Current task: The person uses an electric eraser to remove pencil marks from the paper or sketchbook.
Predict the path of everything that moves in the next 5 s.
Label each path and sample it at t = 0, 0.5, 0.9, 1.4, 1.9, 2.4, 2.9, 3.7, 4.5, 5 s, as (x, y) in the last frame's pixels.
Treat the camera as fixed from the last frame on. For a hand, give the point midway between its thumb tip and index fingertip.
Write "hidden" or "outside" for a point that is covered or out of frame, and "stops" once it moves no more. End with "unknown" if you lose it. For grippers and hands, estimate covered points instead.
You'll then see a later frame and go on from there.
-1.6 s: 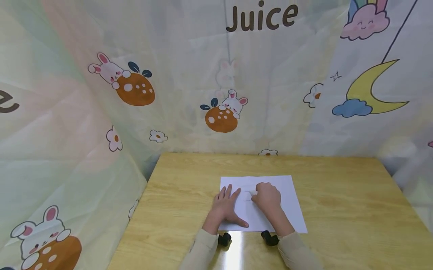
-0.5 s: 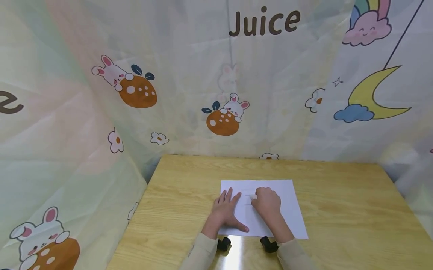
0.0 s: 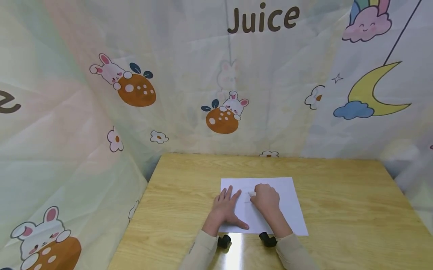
white electric eraser: (253, 194) (255, 195) (253, 195) (253, 195) (252, 194) (251, 193) (250, 194) (249, 193) (256, 189) (278, 196)
right hand: (257, 199) (258, 200) (256, 198) (256, 199) (255, 198) (254, 197) (254, 199) (253, 197) (260, 193) (281, 200)

